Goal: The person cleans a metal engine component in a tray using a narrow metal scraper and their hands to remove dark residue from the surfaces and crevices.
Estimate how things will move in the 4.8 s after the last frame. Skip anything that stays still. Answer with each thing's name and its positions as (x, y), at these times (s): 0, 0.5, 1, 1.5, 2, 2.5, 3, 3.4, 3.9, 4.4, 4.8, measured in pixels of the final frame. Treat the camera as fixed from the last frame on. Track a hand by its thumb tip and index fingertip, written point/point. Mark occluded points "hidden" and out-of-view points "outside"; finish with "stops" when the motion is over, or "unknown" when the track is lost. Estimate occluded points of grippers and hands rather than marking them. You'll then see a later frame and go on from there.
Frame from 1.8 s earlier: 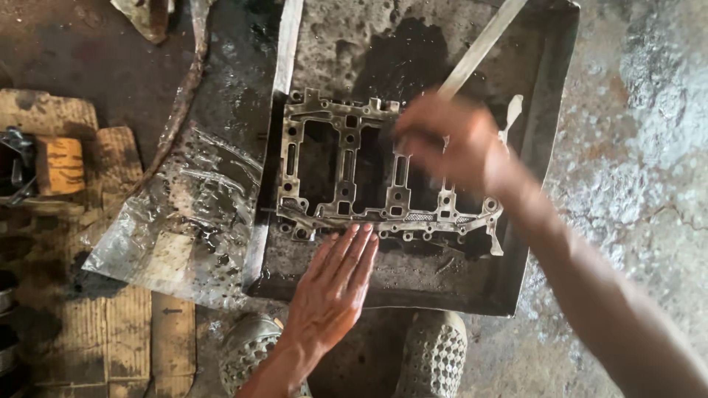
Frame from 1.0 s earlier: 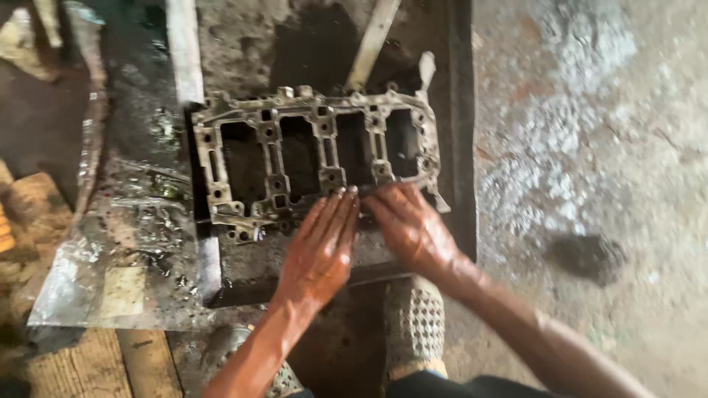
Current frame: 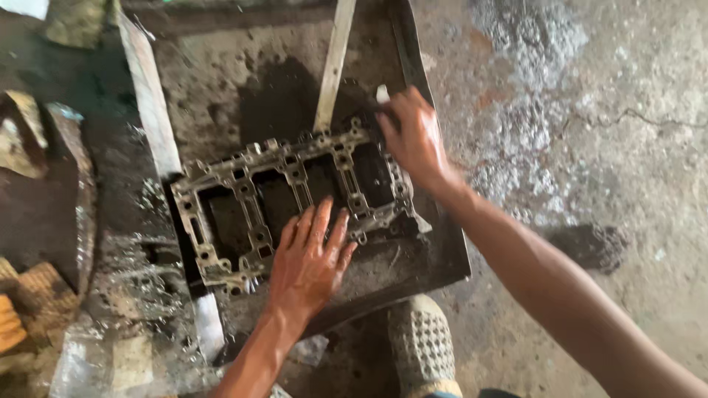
metal engine bedplate: (297, 205) (288, 199) (299, 188) (305, 188) (310, 181) (358, 177) (353, 161) (334, 144) (316, 150) (317, 150) (336, 132)
dark scouring pad: (378, 122) (357, 57) (286, 107) (312, 94) (407, 178) (475, 143) (409, 142) (298, 163) (285, 159) (257, 133) (259, 217)
left hand: (350, 247)/(340, 212) (344, 245)/(326, 211) (314, 253)/(280, 225) (288, 270)/(265, 217) (295, 261)/(271, 241) (331, 242)/(304, 246) (288, 223)/(278, 246) (230, 182)/(245, 228) (205, 176)/(217, 234) (207, 173)/(228, 200) (217, 172)/(229, 185)
right hand: (381, 121)/(383, 111) (346, 70)/(354, 43) (282, 117)/(265, 101) (326, 105)/(317, 94) (427, 181)/(401, 157) (495, 160)/(483, 118) (441, 165)/(429, 125) (311, 161)/(282, 146) (299, 161)/(266, 141) (266, 139)/(228, 115) (292, 210)/(253, 193)

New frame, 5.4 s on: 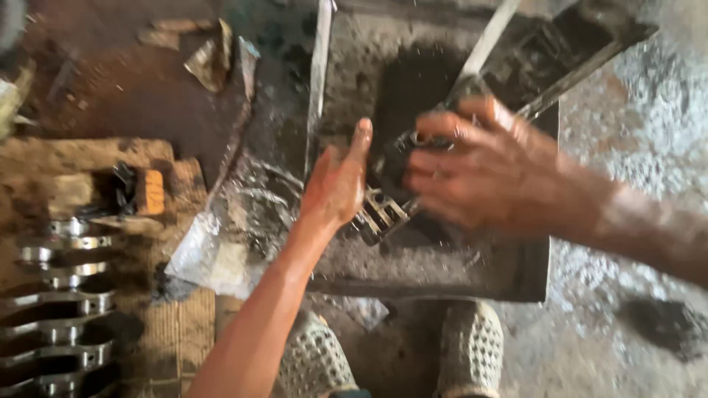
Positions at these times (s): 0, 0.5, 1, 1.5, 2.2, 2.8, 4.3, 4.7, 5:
metal engine bedplate: (470, 122) (466, 127) (469, 118) (461, 127) (470, 119) (475, 122) (474, 149) (472, 151) (467, 134)
dark scouring pad: (398, 166) (394, 179) (395, 176) (399, 172) (391, 171) (401, 165) (456, 152) (492, 103) (445, 138)
left hand: (367, 126)/(352, 154) (354, 122)/(352, 186) (348, 118)/(350, 187) (344, 120)/(344, 172) (355, 122)/(356, 188) (372, 124)/(361, 194) (381, 138)/(356, 202) (415, 159)/(372, 139) (465, 188)/(416, 124)
right hand: (441, 209)/(414, 194) (416, 239)/(391, 183) (408, 246)/(395, 193) (395, 237)/(384, 188) (382, 228)/(400, 194) (431, 213)/(415, 181) (479, 167)/(478, 153) (489, 114)/(498, 86) (480, 154)/(454, 138)

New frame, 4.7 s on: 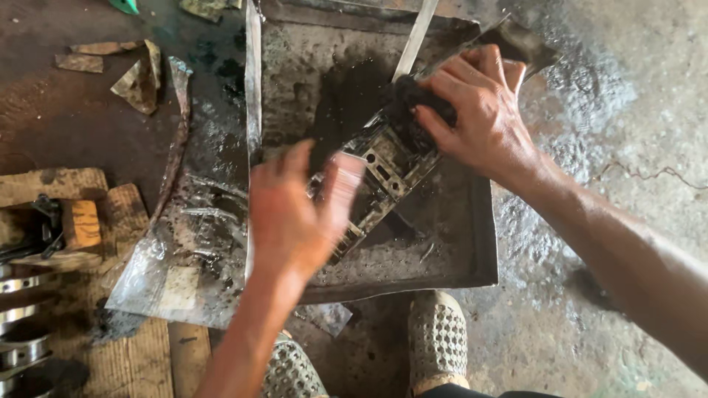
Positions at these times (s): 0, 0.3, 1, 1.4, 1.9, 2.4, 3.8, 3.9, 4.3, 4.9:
metal engine bedplate: (407, 149) (401, 133) (407, 135) (410, 133) (407, 132) (406, 139) (413, 134) stops
dark scouring pad: (420, 102) (383, 139) (408, 118) (413, 122) (426, 95) (389, 135) (449, 79) (468, 51) (476, 76) (478, 76)
left hand: (351, 163)/(310, 147) (406, 186)/(351, 128) (402, 188)/(354, 133) (400, 186)/(355, 137) (399, 190)/(360, 137) (400, 193)/(361, 137) (402, 196)/(365, 145) (404, 195)/(368, 146) (401, 199)/(371, 145) (402, 204)/(370, 150)
right hand: (419, 113)/(423, 85) (417, 151)/(391, 138) (448, 109)/(417, 101) (436, 134)/(404, 117) (461, 97)/(416, 95) (421, 135)/(379, 118) (466, 68)/(435, 59) (475, 54)/(460, 44) (463, 92)/(483, 52) (464, 120)/(468, 88)

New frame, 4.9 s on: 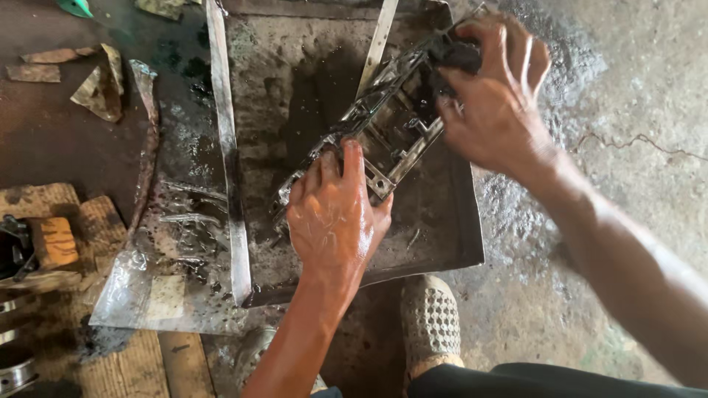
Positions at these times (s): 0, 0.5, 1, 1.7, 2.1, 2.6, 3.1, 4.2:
metal engine bedplate: (393, 124) (389, 123) (394, 132) (401, 118) (395, 121) (382, 120) (391, 122) (338, 110)
dark scouring pad: (454, 57) (449, 73) (475, 48) (495, 20) (482, 63) (409, 102) (378, 182) (359, 153)
left hand: (387, 196)/(349, 144) (386, 194)/(350, 142) (384, 197)/(344, 147) (384, 198)/(343, 148) (374, 186)/(332, 146) (375, 199)/(317, 125) (335, 176)/(338, 130) (326, 157)/(272, 98)
right hand: (444, 104)/(445, 71) (447, 113)/(448, 85) (498, 68)/(469, 53) (506, 24)/(492, 3) (470, 92)/(479, 81) (412, 119)/(424, 106) (380, 209)/(380, 183) (351, 197)/(346, 165)

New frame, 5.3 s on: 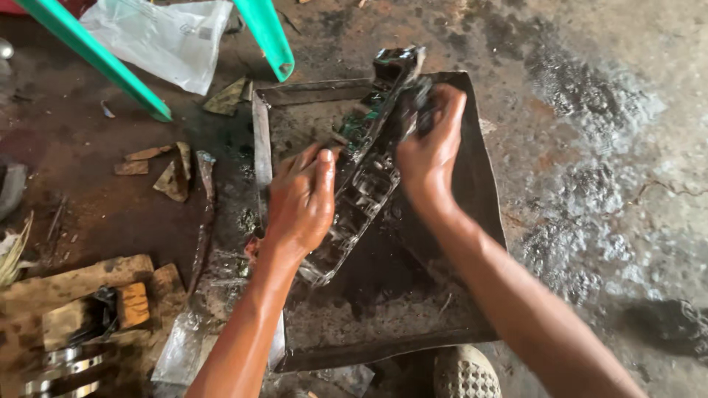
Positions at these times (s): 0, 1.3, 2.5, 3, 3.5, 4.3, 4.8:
dark scouring pad: (420, 108) (398, 125) (425, 190) (387, 140) (396, 134) (427, 206) (404, 142)
left hand: (327, 155)/(335, 149) (351, 181)/(330, 140) (355, 182)/(332, 140) (353, 186)/(332, 145) (358, 187)/(339, 144) stops
right hand: (402, 121)/(421, 100) (412, 149)/(385, 131) (432, 197)/(428, 180) (416, 163)/(400, 129) (406, 150)/(396, 109) (431, 204)/(428, 191) (413, 124)/(407, 128)

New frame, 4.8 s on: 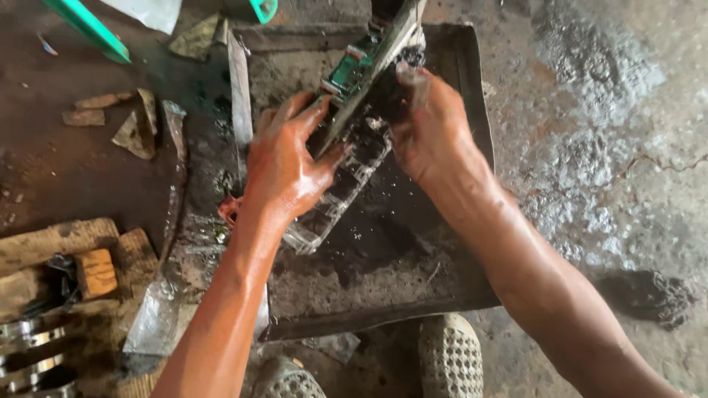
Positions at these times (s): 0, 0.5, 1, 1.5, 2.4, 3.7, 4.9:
metal engine bedplate: (343, 130) (340, 115) (342, 112) (347, 122) (343, 108) (340, 124) (351, 123)
dark scouring pad: (396, 97) (398, 88) (400, 89) (406, 97) (413, 65) (388, 168) (370, 142)
left hand: (344, 150)/(323, 98) (345, 148)/(325, 95) (343, 153)/(324, 99) (343, 154)/(324, 99) (340, 150)/(321, 96) (344, 129)/(321, 93) (342, 119)/(331, 94)
right hand: (407, 77)/(400, 81) (400, 63)/(386, 59) (398, 68)/(390, 67) (418, 75)/(412, 78) (403, 79)/(398, 74) (367, 202)/(373, 176) (358, 161)/(348, 135)

